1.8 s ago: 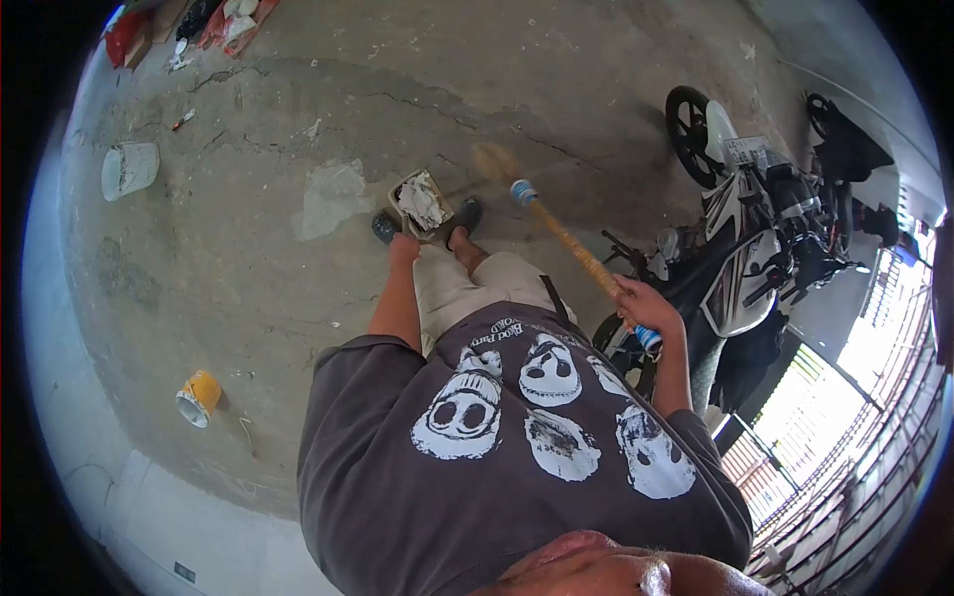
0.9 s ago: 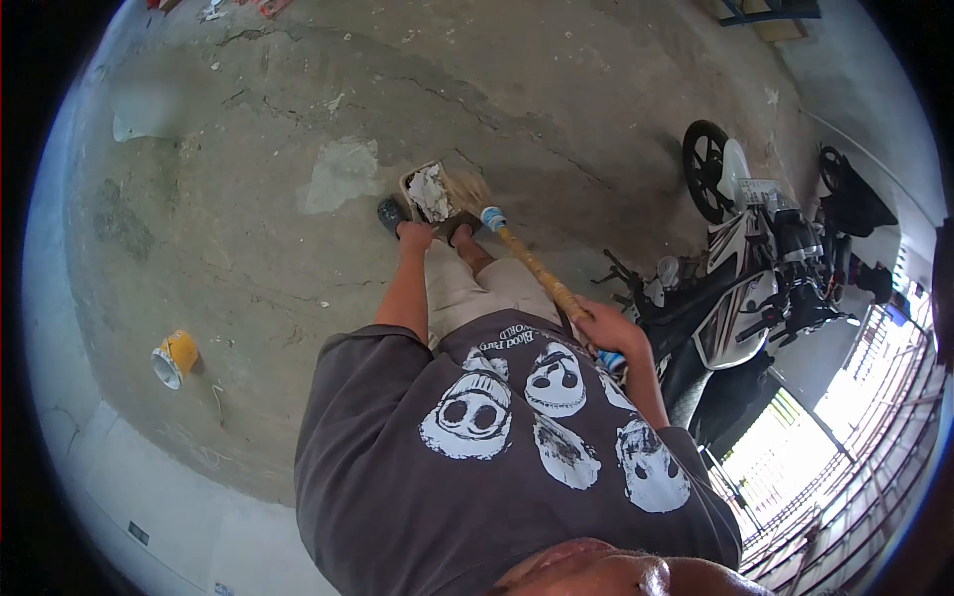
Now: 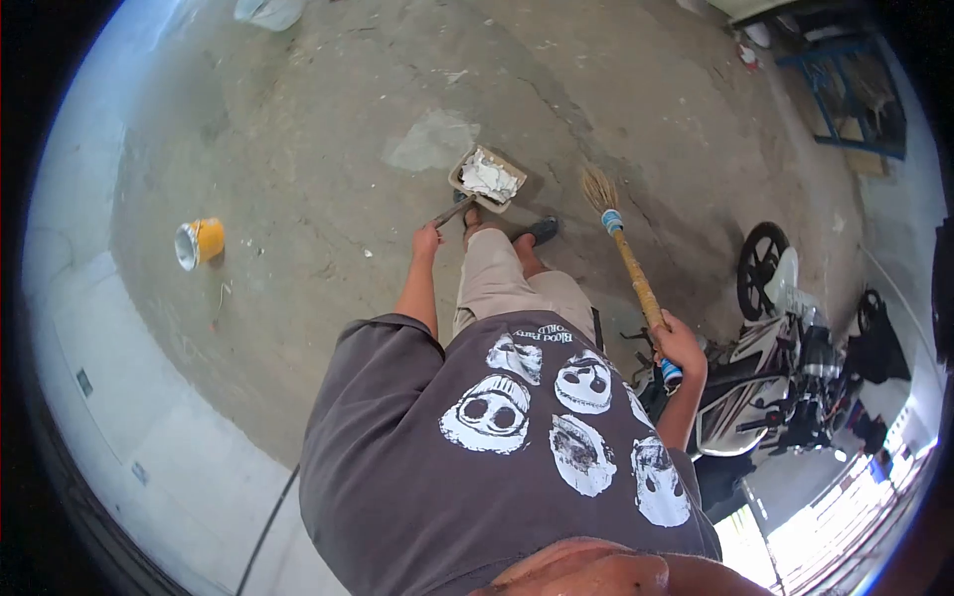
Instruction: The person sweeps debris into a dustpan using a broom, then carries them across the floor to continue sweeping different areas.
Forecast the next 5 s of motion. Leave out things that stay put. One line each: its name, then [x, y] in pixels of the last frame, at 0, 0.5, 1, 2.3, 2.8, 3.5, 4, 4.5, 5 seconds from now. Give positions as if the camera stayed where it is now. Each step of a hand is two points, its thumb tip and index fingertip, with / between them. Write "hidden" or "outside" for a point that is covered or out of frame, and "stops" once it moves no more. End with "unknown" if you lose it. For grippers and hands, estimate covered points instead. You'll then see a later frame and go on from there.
straw broom with wooden handle and blue collar: [632, 268] [536, 223] [449, 234] [394, 244] [318, 247] [395, 347] [333, 335] [392, 357] [370, 302]
beige long-handled dustpan with white debris: [487, 179] [411, 198] [393, 251] [402, 269] [397, 282] [401, 325] stops
left hand: [434, 220]/[438, 230] [398, 252]/[407, 262] [402, 281]/[411, 285] [431, 280]/[449, 278] [438, 307]/[447, 306] [427, 332]/[442, 328] [435, 335]/[449, 331] [432, 329]/[445, 324] [438, 339]/[446, 338]
right hand: [657, 326]/[655, 321] [584, 286]/[588, 265] [510, 281]/[507, 243] [437, 197]/[410, 185] [355, 216]/[333, 198] [434, 357]/[414, 325] [366, 320]/[344, 311] [413, 360]/[396, 331] [422, 316]/[409, 282]

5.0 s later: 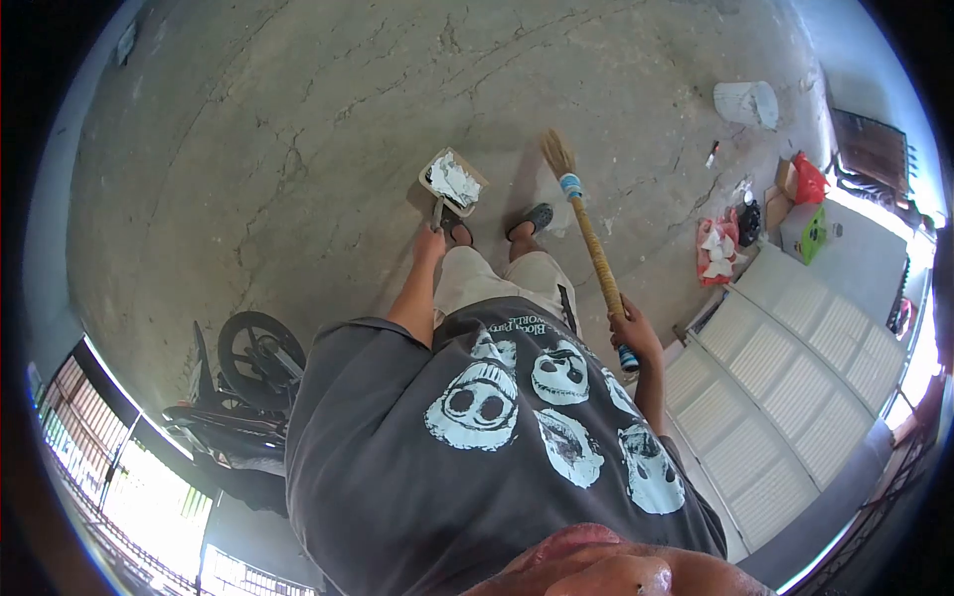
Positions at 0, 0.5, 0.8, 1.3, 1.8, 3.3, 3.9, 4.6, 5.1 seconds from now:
straw broom with wooden handle and blue collar: [590, 241] [554, 275] [540, 272] [640, 285] [637, 277] [692, 316] [663, 302] [680, 324] [707, 409]
beige long-handled dustpan with white debris: [452, 180] [462, 178] [459, 177] [474, 181] [498, 184] [670, 136] [672, 140] [711, 198] [771, 222]
left hand: [441, 228]/[430, 230] [443, 220]/[433, 219] [454, 217]/[444, 221] [448, 222]/[438, 221] [454, 216]/[455, 232] [635, 126]/[636, 137] [649, 119]/[649, 126] [702, 140]/[703, 144] [779, 156]/[782, 158]
right hand: [610, 318]/[615, 297] [568, 335]/[568, 325] [575, 347]/[577, 327] [626, 347]/[632, 340] [617, 336]/[613, 347] [662, 379]/[663, 382] [634, 364]/[627, 381] [645, 394]/[637, 407] [714, 482]/[674, 503]

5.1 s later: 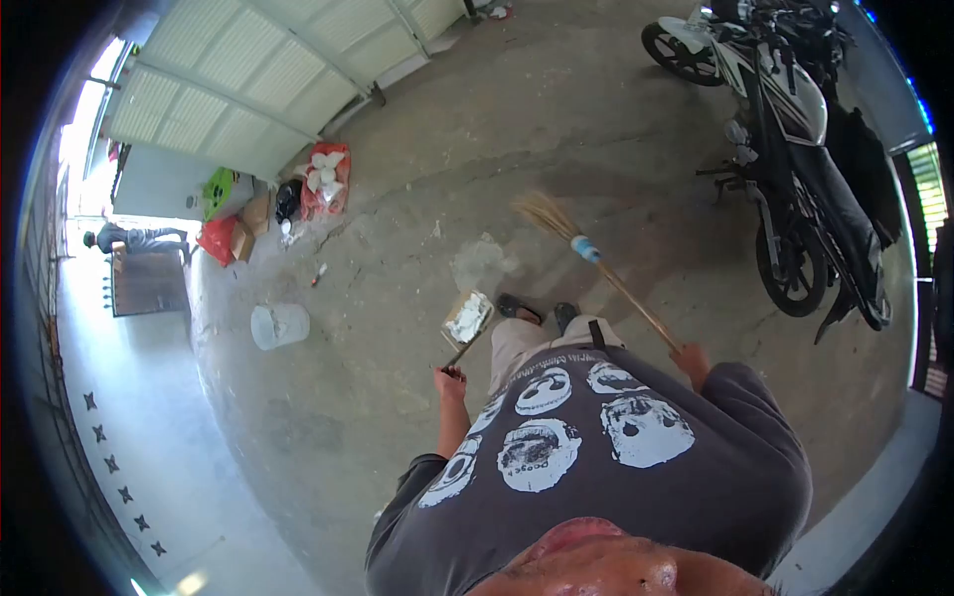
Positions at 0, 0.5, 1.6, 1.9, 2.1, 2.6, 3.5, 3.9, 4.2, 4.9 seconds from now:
straw broom with wooden handle and blue collar: [616, 283] [702, 289] [635, 145] [638, 86] [637, 75] [634, 65] [613, 34] [631, 25] [638, 23] [613, 11]
beige long-handled dustpan with white debris: [468, 319] [544, 271] [533, 150] [540, 125] [546, 108] [541, 79] [544, 56] [544, 60] [542, 62] [550, 54]
left hand: [446, 366]/[453, 369] [496, 308]/[506, 313] [507, 173]/[516, 179] [510, 147]/[520, 151] [518, 123]/[527, 128] [531, 95]/[523, 100] [543, 64]/[537, 69] [535, 68]/[531, 75] [539, 71]/[533, 76] [558, 66]/[552, 71]
right hand: [674, 355]/[681, 351] [704, 360]/[708, 372] [667, 196]/[675, 207] [669, 135]/[674, 146] [667, 114]/[674, 123] [660, 92]/[668, 103] [654, 33]/[661, 43] [659, 35]/[666, 43] [666, 37]/[669, 45] [650, 10]/[649, 13]

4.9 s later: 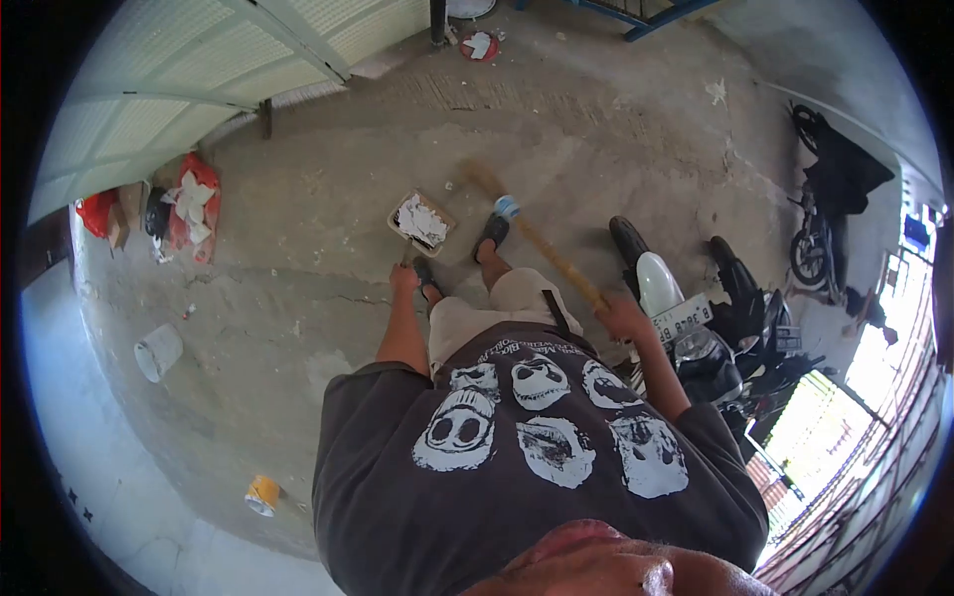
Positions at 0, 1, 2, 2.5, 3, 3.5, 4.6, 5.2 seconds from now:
straw broom with wooden handle and blue collar: [543, 246] [594, 196] [549, 137] [547, 260] [553, 155] [543, 265] [574, 130] [598, 191]
beige long-handled dustpan with white debris: [422, 223] [431, 224] [430, 234] [428, 238] [433, 238] [431, 242] [444, 232] [442, 232]
left hand: [413, 266]/[404, 264] [433, 275]/[422, 272] [432, 283]/[426, 286] [446, 273]/[439, 272] [442, 279]/[441, 286] [437, 271]/[438, 277] [445, 270]/[430, 271] [447, 270]/[432, 266]
right hand: [599, 304]/[601, 294] [649, 243]/[647, 230] [595, 183]/[594, 169] [634, 281]/[629, 259] [604, 204]/[606, 195] [626, 288]/[621, 275] [604, 181]/[606, 166] [657, 242]/[658, 226]

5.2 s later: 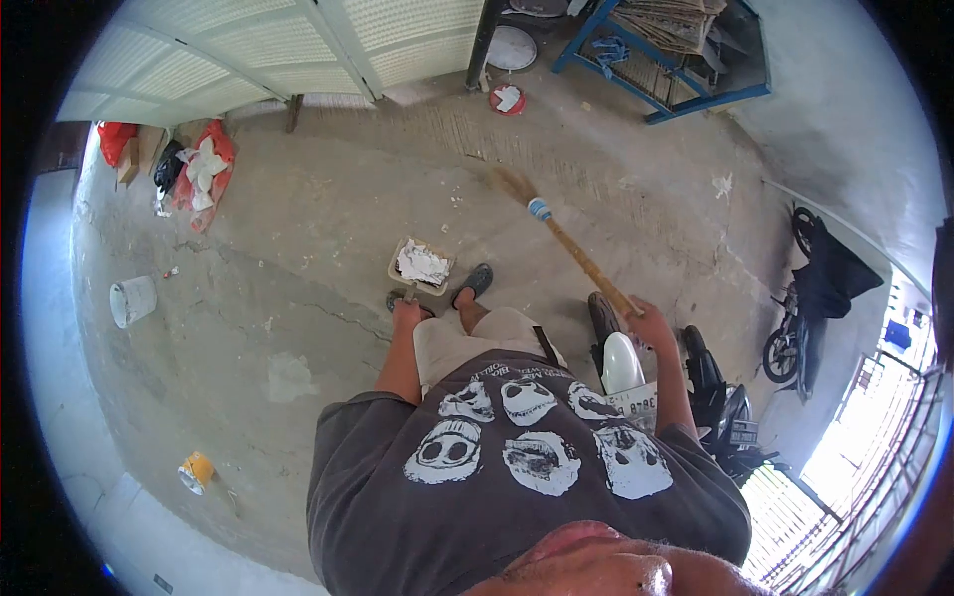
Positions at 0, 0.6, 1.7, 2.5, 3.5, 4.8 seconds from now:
straw broom with wooden handle and blue collar: [575, 252] [529, 282] [521, 296] [533, 269] [540, 230] [485, 232]
round red lid: [507, 100] [507, 100] [507, 100] [507, 100] [507, 100] [434, 137]
left hand: [418, 304]/[405, 297] [429, 311]/[408, 305] [422, 313]/[416, 310] [420, 320]/[413, 324] [419, 315]/[408, 312] [417, 307]/[406, 305]
right hand: [625, 311]/[630, 296] [584, 344]/[584, 322] [598, 351]/[597, 326] [607, 305]/[602, 280] [616, 282]/[615, 264] [556, 291]/[560, 272]

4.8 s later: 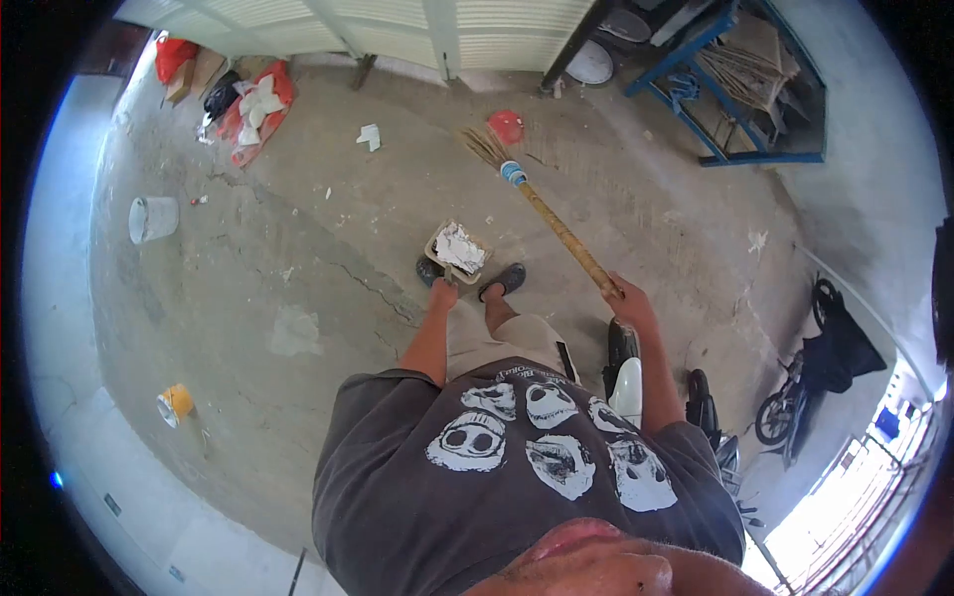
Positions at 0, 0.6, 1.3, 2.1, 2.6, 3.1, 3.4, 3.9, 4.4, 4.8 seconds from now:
straw broom with wooden handle and blue collar: [552, 222] [590, 258] [372, 138] [377, 137] [308, 72] [282, 124] [327, 150] [382, 148] [363, 134] [391, 173]
beige long-handled dustpan with white debris: [458, 252] [423, 251] [369, 231] [325, 204] [335, 207] [364, 218] [355, 220] [366, 227] [370, 227] [373, 237]
large angular white scrap: [368, 137] [368, 137] [368, 137] [289, 186] [354, 197] [354, 197] [364, 210] [384, 205] [399, 202] [369, 218]
left hand: [455, 286]/[443, 282] [457, 290]/[454, 289] [378, 268]/[379, 270] [346, 209]/[348, 219] [354, 239]/[357, 244] [397, 233]/[392, 241] [386, 223]/[384, 231] [400, 225]/[400, 227] [419, 236]/[418, 238] [419, 245]/[422, 246]
right hand: [610, 295]/[615, 278] [618, 330]/[620, 328] [441, 182]/[455, 168] [434, 77]/[433, 78] outside [321, 93]/[311, 89] [362, 100]/[351, 105] [437, 90]/[427, 82] [422, 92]/[429, 77] [434, 125]/[442, 104]

